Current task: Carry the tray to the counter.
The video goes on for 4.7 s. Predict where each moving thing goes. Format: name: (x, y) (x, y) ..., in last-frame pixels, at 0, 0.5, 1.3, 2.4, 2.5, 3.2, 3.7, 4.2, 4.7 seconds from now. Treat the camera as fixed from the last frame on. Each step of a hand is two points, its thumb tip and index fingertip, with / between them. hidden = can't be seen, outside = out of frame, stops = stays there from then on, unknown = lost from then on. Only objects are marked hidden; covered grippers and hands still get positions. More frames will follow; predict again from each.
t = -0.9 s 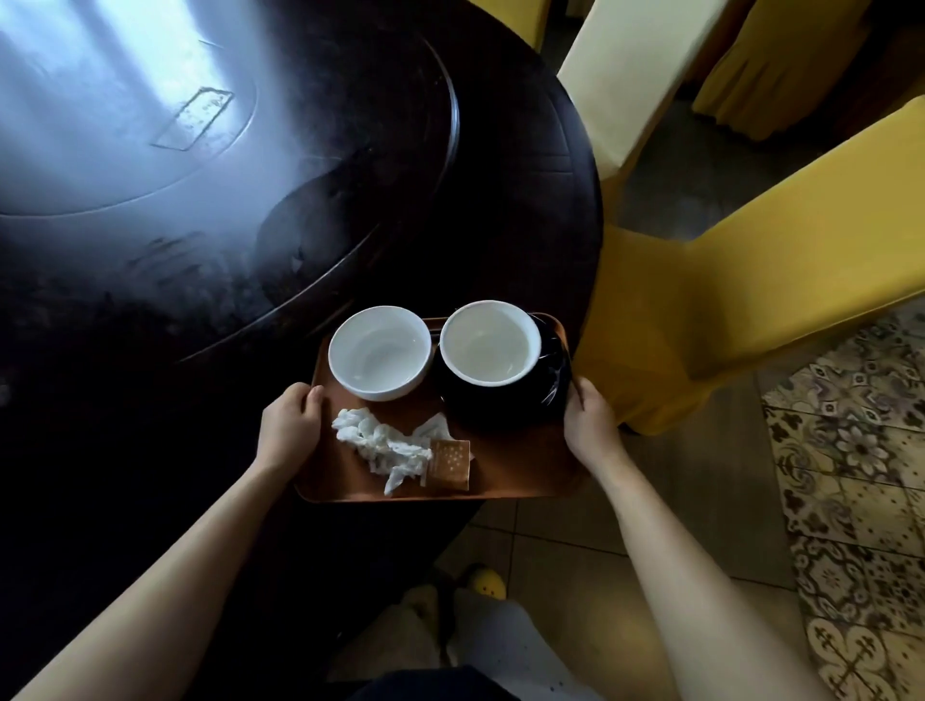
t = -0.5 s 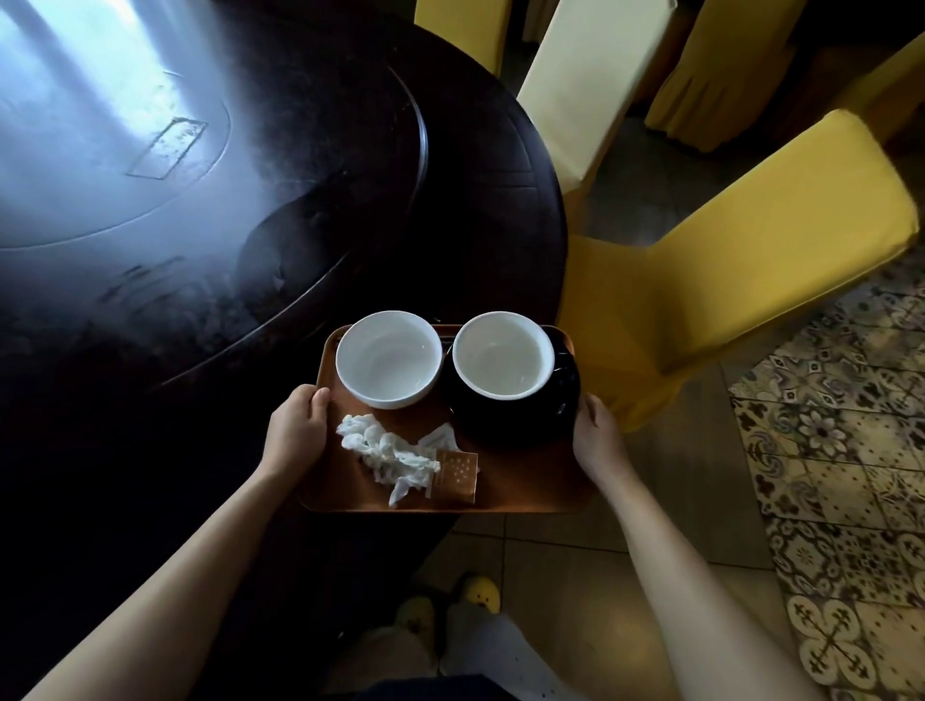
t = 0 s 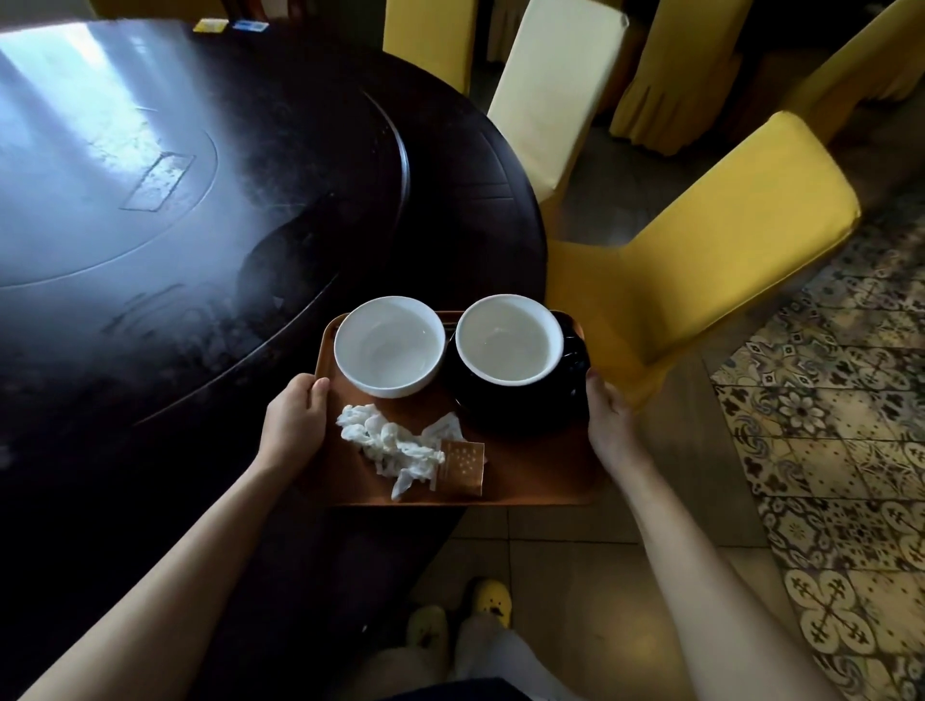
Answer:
brown tray with dishes and crumpled napkins: (454, 412) (511, 429) (818, 690) outside outside hidden hidden hidden hidden
left hand: (320, 376)/(325, 395) (372, 363)/(368, 385) (658, 465)/(631, 475) outside outside unknown
right hand: (589, 374)/(569, 371) (674, 418)/(646, 408) outside unknown

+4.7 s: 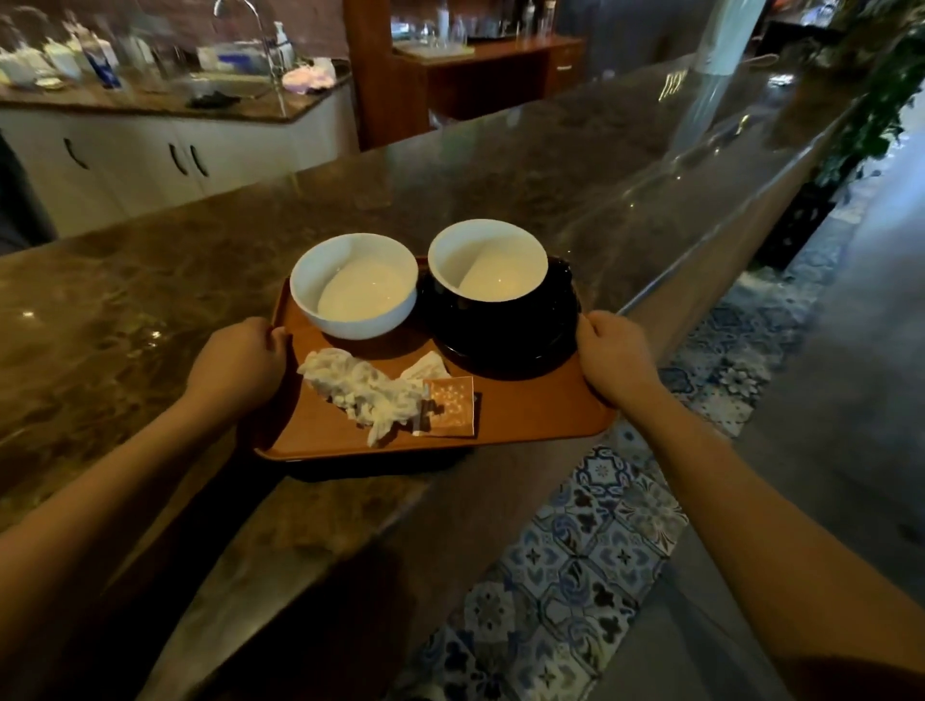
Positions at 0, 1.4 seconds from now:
brown tray with dishes and crumpled napkins: (432, 364) (415, 322)
left hand: (277, 321)/(271, 351) (295, 293)/(277, 316)
right hand: (580, 310)/(594, 346) (530, 273)/(548, 306)

